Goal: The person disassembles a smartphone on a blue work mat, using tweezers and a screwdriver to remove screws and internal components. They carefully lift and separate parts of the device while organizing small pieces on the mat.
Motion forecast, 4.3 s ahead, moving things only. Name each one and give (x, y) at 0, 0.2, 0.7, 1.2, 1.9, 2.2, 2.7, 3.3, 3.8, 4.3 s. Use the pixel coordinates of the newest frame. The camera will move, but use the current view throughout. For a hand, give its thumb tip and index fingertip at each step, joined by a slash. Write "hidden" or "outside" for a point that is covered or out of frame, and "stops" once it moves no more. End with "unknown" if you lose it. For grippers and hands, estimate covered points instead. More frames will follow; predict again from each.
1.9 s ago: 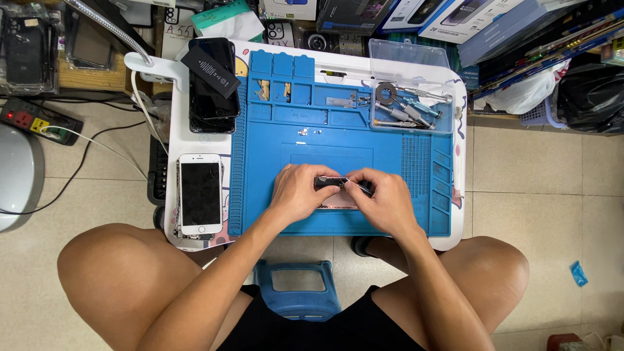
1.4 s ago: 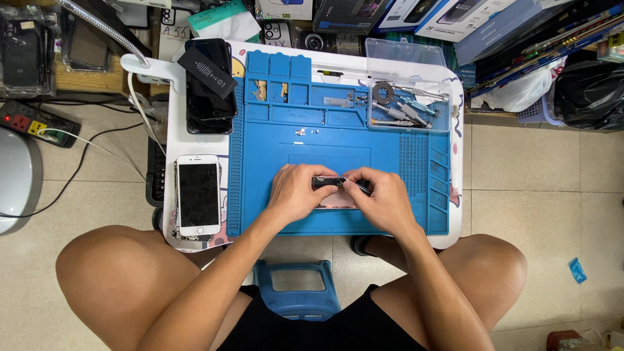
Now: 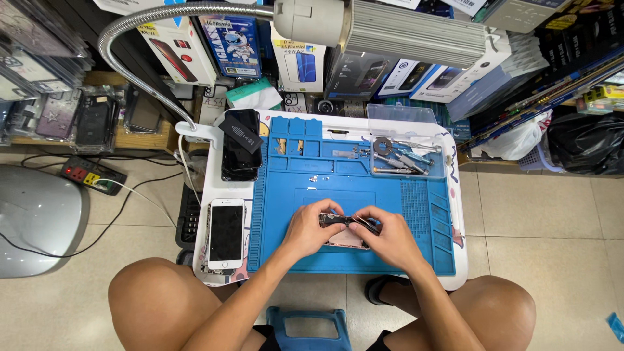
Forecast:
opened rose-gold phone housing: (344, 233) (344, 232) (335, 218) (330, 220) (333, 220) (335, 221) (335, 222) (337, 227) (339, 228) (335, 221)
metal tweezers: hidden (371, 223) (368, 220) (359, 221) hidden hidden hidden hidden hidden (368, 228)
small metal SIM ejector pin: hidden hidden hidden (352, 219) (353, 227) (353, 229) (356, 237) (356, 242) (356, 243) hidden
left hand: (342, 231)/(342, 216) (344, 232)/(343, 215) (345, 211)/(338, 205) (342, 208)/(338, 201) (343, 212)/(340, 200) (345, 213)/(343, 199) (347, 222)/(343, 201) (349, 229)/(346, 208) (353, 231)/(348, 212) (351, 219)/(341, 206)
right hand: (354, 228)/(352, 222) (359, 226)/(354, 217) (352, 220)/(351, 216) (358, 224)/(351, 225) (359, 230)/(347, 231) (358, 234)/(348, 235) (360, 237)/(354, 252) (359, 242)/(355, 257) (359, 242)/(355, 259) (350, 229)/(347, 226)

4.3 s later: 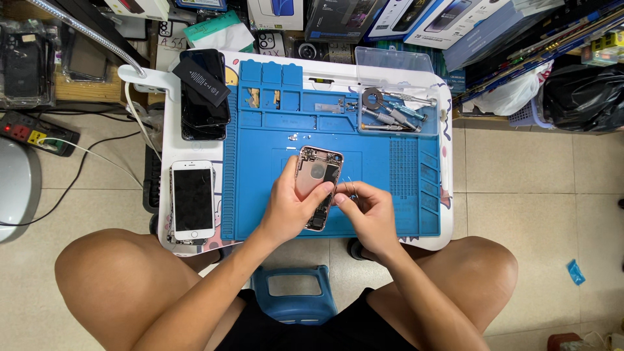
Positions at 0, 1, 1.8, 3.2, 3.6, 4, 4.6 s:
opened rose-gold phone housing: (316, 187) (324, 192) (318, 185) (329, 188) (331, 190) stops
metal tweezers: (353, 193) (360, 195) (404, 169) (427, 159) (399, 163) (388, 162) (386, 161)
small metal SIM ejector pin: hidden hidden (381, 163) (431, 140) (426, 142) stops
left hand: (334, 184)/(323, 169) (337, 191)/(325, 176) (325, 182)/(319, 160) (338, 201)/(314, 150) (338, 203)/(320, 154) (330, 202)/(317, 162) (330, 202)/(317, 168)
right hand: (333, 195)/(330, 191) (348, 199)/(346, 202) (386, 168)/(385, 169) (417, 156)/(430, 143) (391, 155)/(385, 148) (396, 144)/(389, 138) (393, 145)/(390, 136)

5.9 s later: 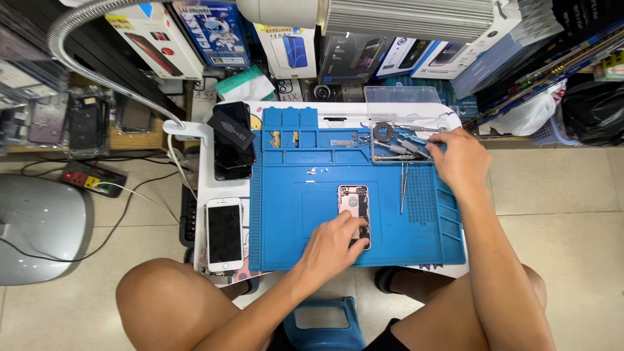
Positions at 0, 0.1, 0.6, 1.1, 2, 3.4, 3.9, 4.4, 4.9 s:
grey-handled precision screwdriver: (411, 147) (411, 147) (411, 147) (411, 147) (411, 147) (413, 168) (418, 164) (456, 200) (417, 221)
right hand: (431, 147)/(431, 142) (429, 149)/(431, 142) (423, 155)/(426, 155) (420, 155)/(429, 157) (411, 152)/(420, 155) (400, 169)/(410, 162) (404, 165)/(414, 160) (448, 186)/(430, 201) (397, 222)/(404, 221)

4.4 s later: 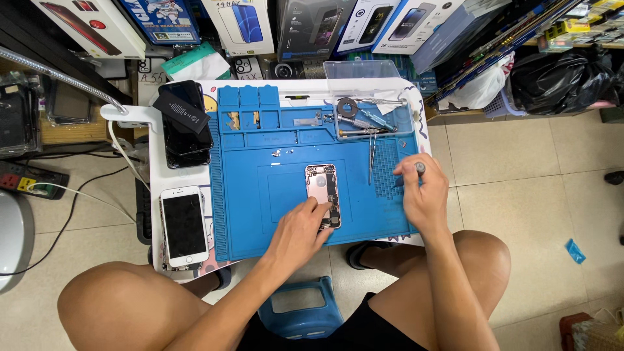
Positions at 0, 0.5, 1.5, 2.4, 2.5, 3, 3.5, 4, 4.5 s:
grey-handled precision screwdriver: (417, 171) (383, 194) (374, 174) (364, 187) (365, 184) (387, 161) (398, 114) (381, 107) (372, 109)
left hand: (330, 232)/(329, 209) (331, 227)/(328, 202) (329, 224)/(326, 201) (328, 224)/(326, 204) (328, 224)/(325, 203) (329, 224)/(332, 196) stops
right hand: (410, 157)/(394, 174) (364, 198)/(371, 196) (356, 176)/(361, 171) (351, 190)/(357, 185) (351, 187)/(357, 183) (372, 165)/(385, 153) (388, 113)/(399, 104) (378, 113)/(378, 103) (385, 102)/(380, 100)

